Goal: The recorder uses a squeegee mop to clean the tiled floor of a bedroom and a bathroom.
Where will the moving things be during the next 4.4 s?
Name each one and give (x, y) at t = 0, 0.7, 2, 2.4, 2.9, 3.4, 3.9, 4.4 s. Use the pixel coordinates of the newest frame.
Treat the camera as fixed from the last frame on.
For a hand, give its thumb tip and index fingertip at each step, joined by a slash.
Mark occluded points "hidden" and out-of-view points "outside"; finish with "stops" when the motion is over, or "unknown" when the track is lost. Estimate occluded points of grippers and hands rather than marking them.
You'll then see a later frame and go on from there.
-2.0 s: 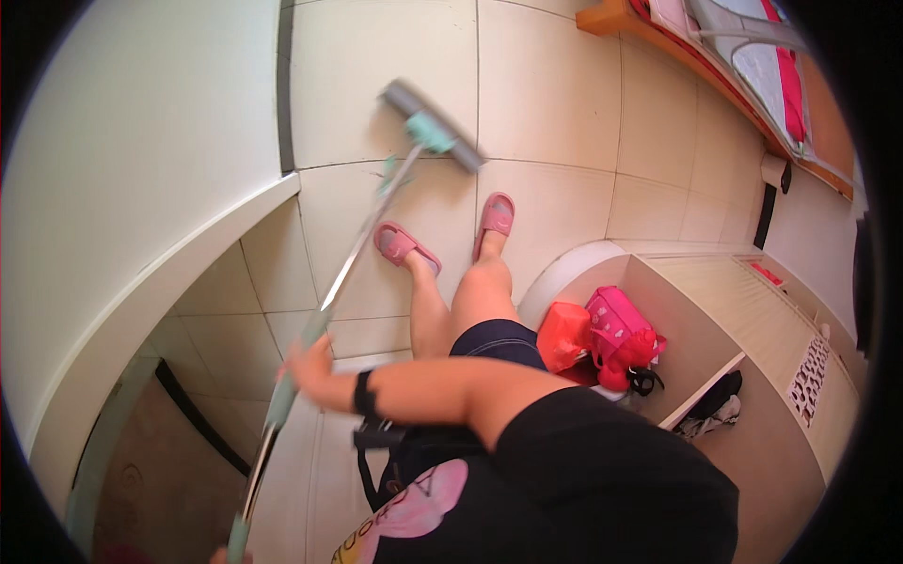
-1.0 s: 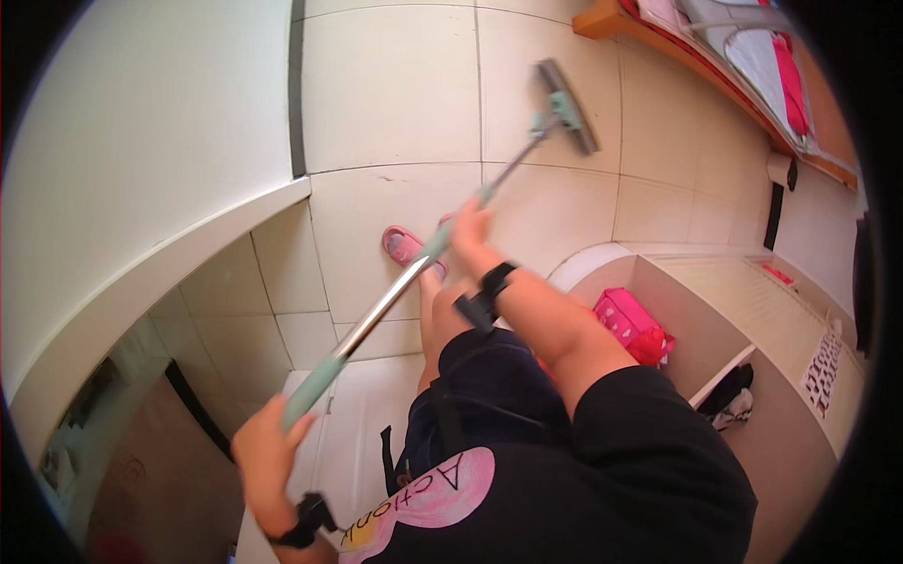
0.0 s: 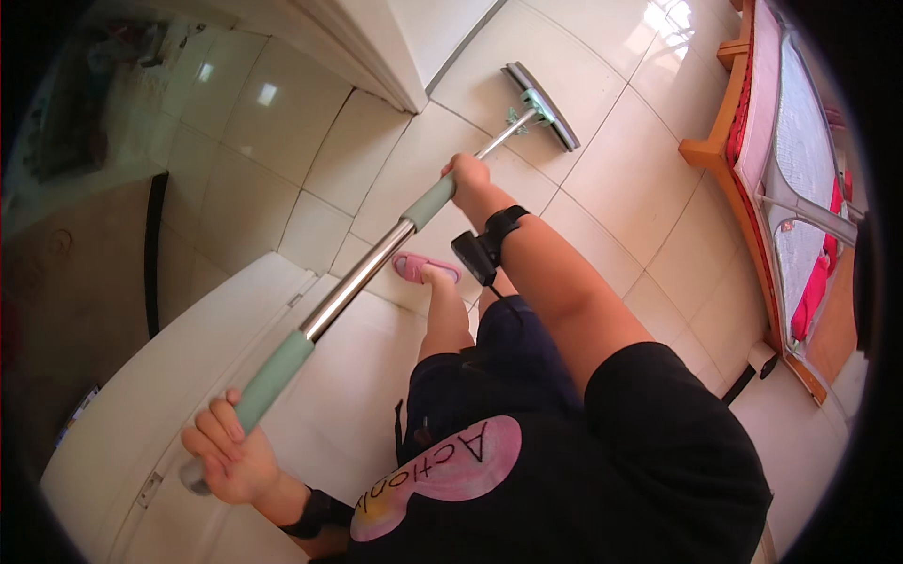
green and steel squeegee mop: (435, 200) (376, 306) (92, 161) (72, 120) (28, 146) hidden hidden (9, 276)
left hand: (205, 458)/(216, 462) outside unknown
right hand: (444, 171)/(444, 173) (394, 246)/(393, 249) (144, 168)/(148, 166) (109, 130)/(111, 130) (63, 147)/(67, 148) (41, 146)/(42, 148) (30, 199)/(30, 199) (35, 269)/(35, 266)

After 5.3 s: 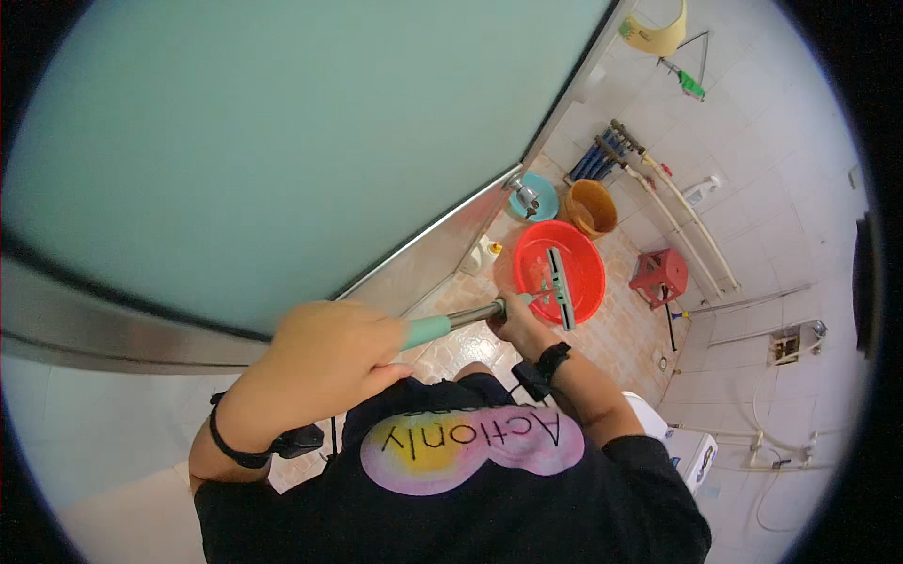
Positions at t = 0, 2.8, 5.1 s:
green and steel squeegee mop: (483, 312) (519, 290) (533, 268)
left hand: (392, 377)/(376, 361) (467, 329)/(443, 315) (498, 280)/(491, 258)
right hand: (494, 294)/(496, 300) (522, 291)/(521, 291) (510, 269)/(505, 277)

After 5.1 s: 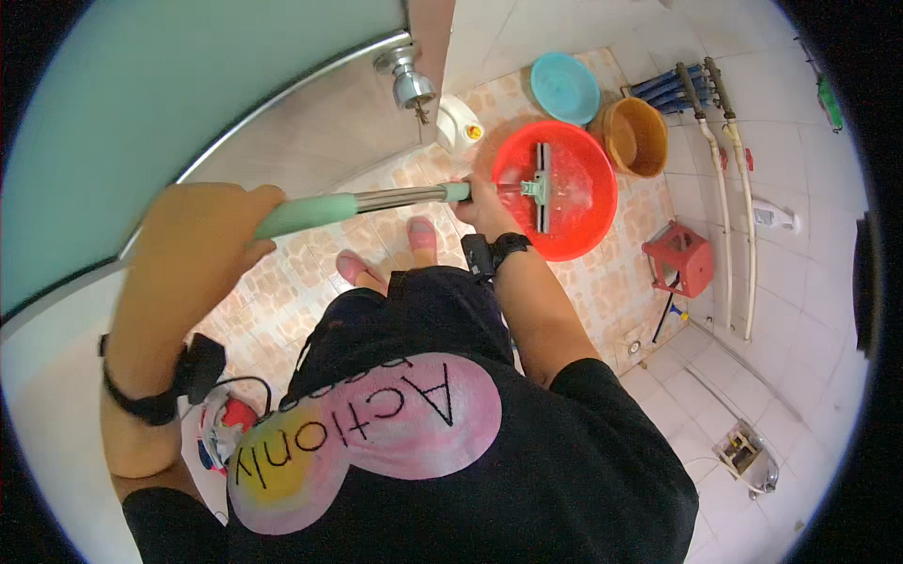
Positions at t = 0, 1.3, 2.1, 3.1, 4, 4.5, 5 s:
green and steel squeegee mop: (451, 193) (412, 327) (411, 349) (421, 347) (356, 264) (221, 381) (188, 433)
left hand: (256, 249)/(268, 206) (289, 375)/(263, 383) (324, 390)/(298, 410) (321, 395)/(296, 402) (274, 298)/(253, 290) (113, 488)/(119, 514) (142, 555)/outside
right hand: (465, 170)/(457, 178) (620, 222)/(627, 231) (606, 225)/(609, 232) (664, 215)/(662, 224) (534, 228)/(533, 231) (347, 244)/(349, 247) (229, 316)/(232, 316)

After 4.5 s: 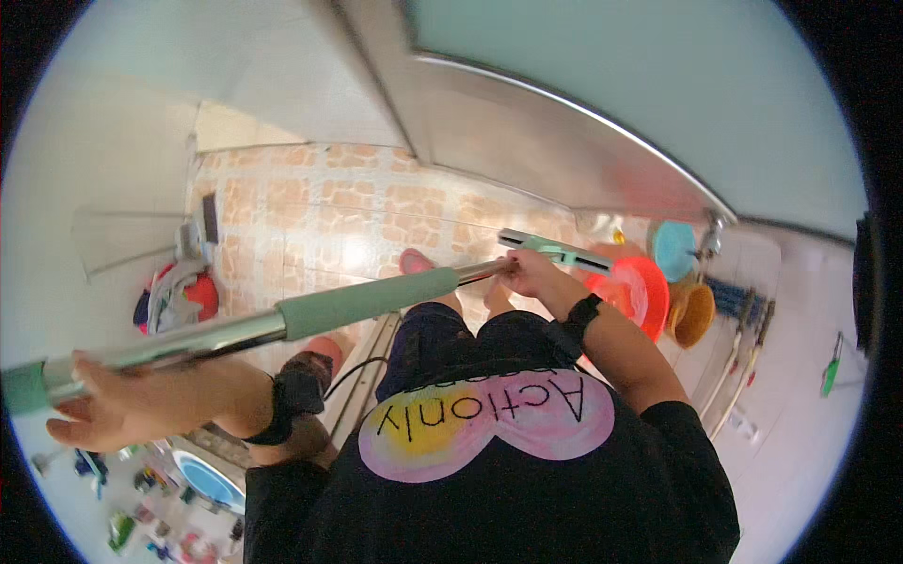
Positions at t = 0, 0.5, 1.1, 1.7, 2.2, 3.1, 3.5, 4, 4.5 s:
green and steel squeegee mop: (370, 299) (237, 318) outside outside outside hidden hidden hidden hidden
right hand: (504, 251)/(506, 255) (337, 211)/(338, 213) (244, 112)/(237, 117) outside outside outside outside unknown

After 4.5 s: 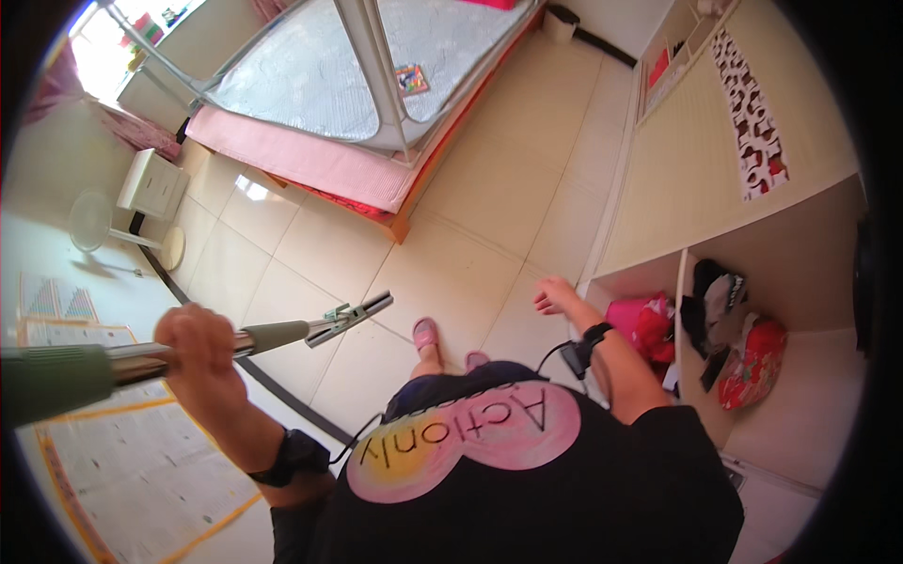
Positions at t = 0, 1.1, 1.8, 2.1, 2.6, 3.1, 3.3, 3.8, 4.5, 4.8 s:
green and steel squeegee mop: (274, 336) (478, 31) outside outside outside outside (635, 17) (627, 40) (623, 38) (615, 55)
left hand: (171, 312)/(195, 347) outside outside outside outside (656, 5)/(657, 2) (648, 26)/(653, 29) (622, 52)/(624, 56) (616, 50)/(617, 53) (610, 71)/(609, 72)
right hand: (538, 283)/(537, 290) (657, 22)/(656, 21) outside outside outside (674, 3)/(664, 6) (681, 1)/(667, 7) (650, 28)/(657, 34) (636, 30)/(642, 39) (629, 42)/(631, 51)

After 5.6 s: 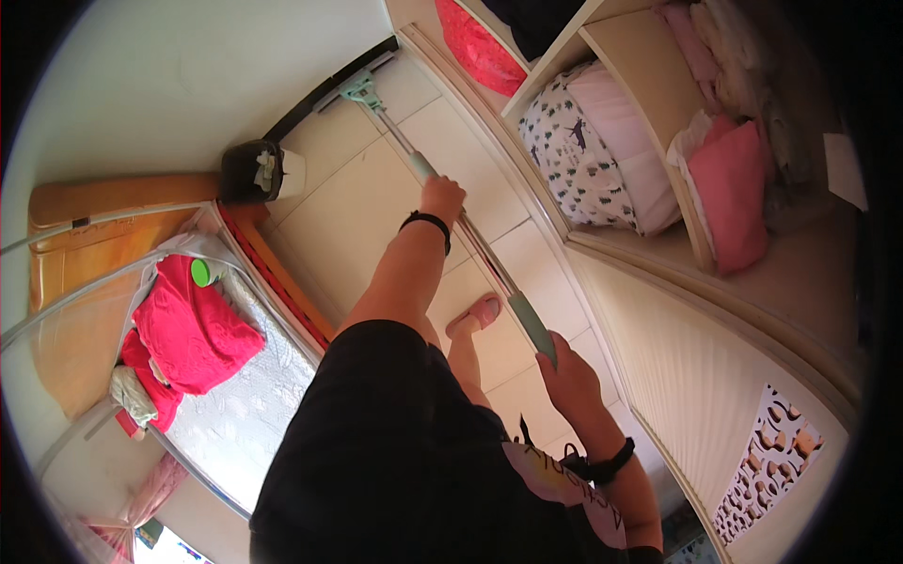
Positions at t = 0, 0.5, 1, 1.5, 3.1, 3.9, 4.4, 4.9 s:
green and steel squeegee mop: (437, 189) (571, 369) (435, 202) (554, 349) (595, 422) (553, 400) (416, 324) (352, 297)
small trash bin with black liner: (261, 172) (261, 172) (261, 172) (261, 172) (379, 121) (412, 92) stops
left hand: (457, 213)/(453, 202) (580, 415)/(583, 401) (459, 222)/(460, 219) (571, 391)/(576, 377) (365, 152)/(363, 154) (551, 363)/(549, 373) (419, 291)/(422, 303) (371, 271)/(365, 272)
right hand: (544, 358)/(558, 344) (661, 536)/(658, 541) (560, 362)/(566, 368) (658, 499)/(663, 515) unknown

